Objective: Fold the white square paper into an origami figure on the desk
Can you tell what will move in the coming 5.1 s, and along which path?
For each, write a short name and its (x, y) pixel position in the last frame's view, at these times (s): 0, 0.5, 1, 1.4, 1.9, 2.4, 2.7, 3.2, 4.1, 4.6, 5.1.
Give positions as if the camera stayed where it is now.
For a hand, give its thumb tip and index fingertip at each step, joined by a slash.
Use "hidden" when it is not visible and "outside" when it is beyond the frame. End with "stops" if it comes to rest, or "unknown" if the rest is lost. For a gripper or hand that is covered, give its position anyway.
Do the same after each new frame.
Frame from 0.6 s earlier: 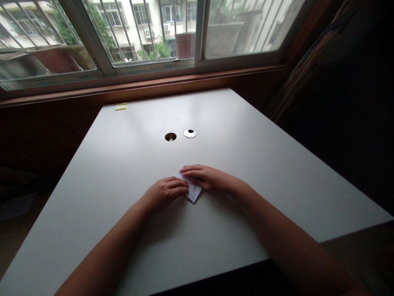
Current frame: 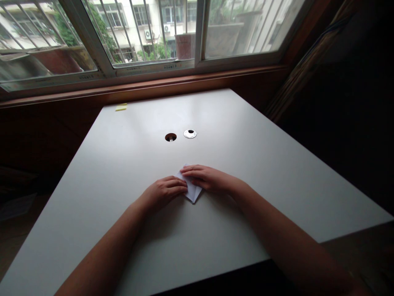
white folded origami paper: (191, 187) (191, 187) (190, 186) (191, 186) (189, 185) (186, 178) (187, 172) (188, 166) (188, 173) (192, 189) (185, 200)
left hand: (183, 195)/(189, 192) (186, 197)/(189, 193) (186, 197)/(190, 194) (185, 196)/(189, 195) (178, 186)/(183, 184) (180, 186)/(181, 181) (188, 200)/(194, 183) (179, 184)/(187, 181) (177, 185)/(186, 183) (178, 188)/(182, 191) (177, 189)/(177, 194)
right hand: (193, 181)/(181, 178) (193, 182)/(180, 176) (192, 182)/(181, 176) (192, 184)/(181, 176) (193, 194)/(182, 176) (193, 173)/(191, 173) (194, 169)/(195, 172) (198, 164)/(201, 168) (198, 172)/(191, 156) (204, 180)/(199, 179) (198, 193)/(193, 193)

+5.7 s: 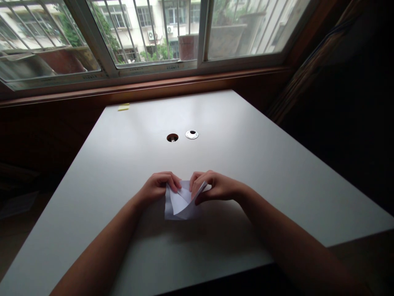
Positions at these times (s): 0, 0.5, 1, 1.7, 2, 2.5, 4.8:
white folded origami paper: (183, 201) (183, 180) (188, 177) (192, 177) (191, 175) stops
left hand: (177, 189)/(175, 194) (165, 177)/(169, 180) (174, 186)/(183, 180) (180, 186)/(181, 183) (181, 185)/(180, 169) (182, 186)/(184, 172) (185, 189)/(184, 177)
right hand: (199, 205)/(193, 200) (202, 190)/(202, 185) (202, 172)/(206, 173) (202, 166)/(203, 166) (202, 166)/(201, 164) (196, 173)/(192, 160) (197, 178)/(195, 163)

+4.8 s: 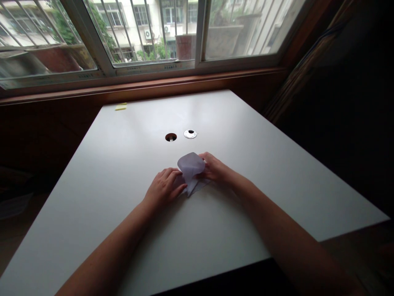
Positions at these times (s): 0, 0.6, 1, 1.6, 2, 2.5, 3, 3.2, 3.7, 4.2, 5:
white folded origami paper: (191, 171) (190, 167) (191, 165) (193, 167) (192, 176) (193, 177) (192, 181) (192, 181) (183, 173) (184, 167) (184, 166)
left hand: (185, 186)/(184, 175) (181, 180)/(184, 170) (185, 185)/(188, 173) (180, 184)/(190, 171) (171, 182)/(189, 176) (174, 183)/(187, 179) (183, 185)/(187, 176) (184, 185)/(188, 176) (178, 177)/(175, 169) (180, 180)/(177, 176) (180, 180)/(182, 176)
right hand: (197, 176)/(195, 161) (194, 172)/(195, 162) (193, 170)/(193, 155) (193, 173)/(195, 145) (201, 160)/(191, 157) (201, 175)/(192, 174) (200, 178)/(189, 175) (198, 179)/(188, 172) (196, 173)/(195, 159) (192, 175)/(192, 170) (193, 170)/(193, 161)

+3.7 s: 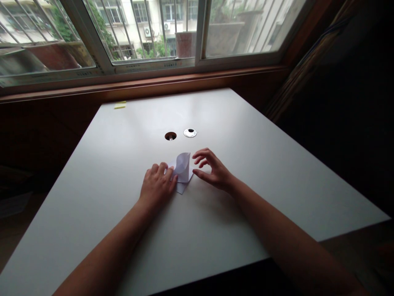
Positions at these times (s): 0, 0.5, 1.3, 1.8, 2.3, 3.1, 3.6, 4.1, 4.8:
white folded origami paper: (183, 173) (183, 167) (184, 166) (186, 166) (185, 167) (185, 173) (186, 182) (189, 187) (189, 186)
left hand: (177, 177)/(174, 169) (179, 180)/(176, 175) (180, 179)/(181, 175) (178, 180)/(184, 172) (182, 183)/(185, 176) (178, 178)/(181, 176) (177, 175)/(176, 174) (180, 182)/(179, 182) (179, 183)/(179, 183)
right hand: (196, 173)/(194, 159) (192, 174)/(192, 170) (193, 170)/(193, 160) (191, 173)/(189, 158) (196, 166)/(193, 163) (194, 168)/(191, 167) (193, 174)/(193, 174) (193, 177)/(190, 175) (194, 173)/(189, 171)

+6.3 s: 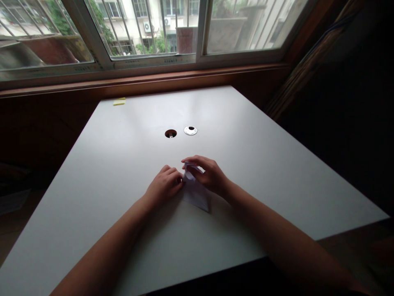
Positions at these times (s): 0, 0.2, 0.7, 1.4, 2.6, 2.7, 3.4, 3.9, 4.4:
white folded origami paper: (195, 188) (195, 188) (195, 190) (197, 191) (179, 169) (179, 169) (180, 176) (183, 178) (184, 178)
left hand: (182, 182)/(183, 182) (183, 182)/(183, 182) (184, 182)/(184, 182) (184, 182)/(185, 185) (173, 167)/(170, 172) (173, 168)/(169, 171) (173, 174)/(167, 155) (174, 177)/(172, 157) (178, 177)/(173, 157)
right hand: (190, 169)/(182, 162) (190, 168)/(184, 162) (190, 169)/(187, 169) (192, 167)/(190, 163) (188, 177)/(183, 166) (188, 178)/(183, 165) (192, 180)/(190, 180) (194, 180)/(193, 182) (196, 178)/(191, 182)

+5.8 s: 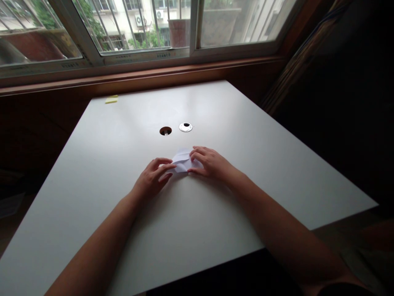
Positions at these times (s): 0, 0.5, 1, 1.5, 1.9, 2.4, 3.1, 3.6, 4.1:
white folded origami paper: (182, 163) (180, 163) (179, 163) (175, 164) stops
left hand: (171, 175)/(177, 167) (169, 173)/(177, 168) (169, 172)/(174, 159) (169, 172)/(170, 161) (172, 177)/(169, 172) (172, 176)/(171, 175) (172, 175)/(171, 173) (171, 177)/(171, 175) (175, 179)/(176, 173)
right hand: (189, 172)/(192, 162) (188, 176)/(186, 173) (185, 174)/(184, 172) (186, 169)/(184, 170) (184, 170)/(186, 172) (184, 172)/(186, 173) stops

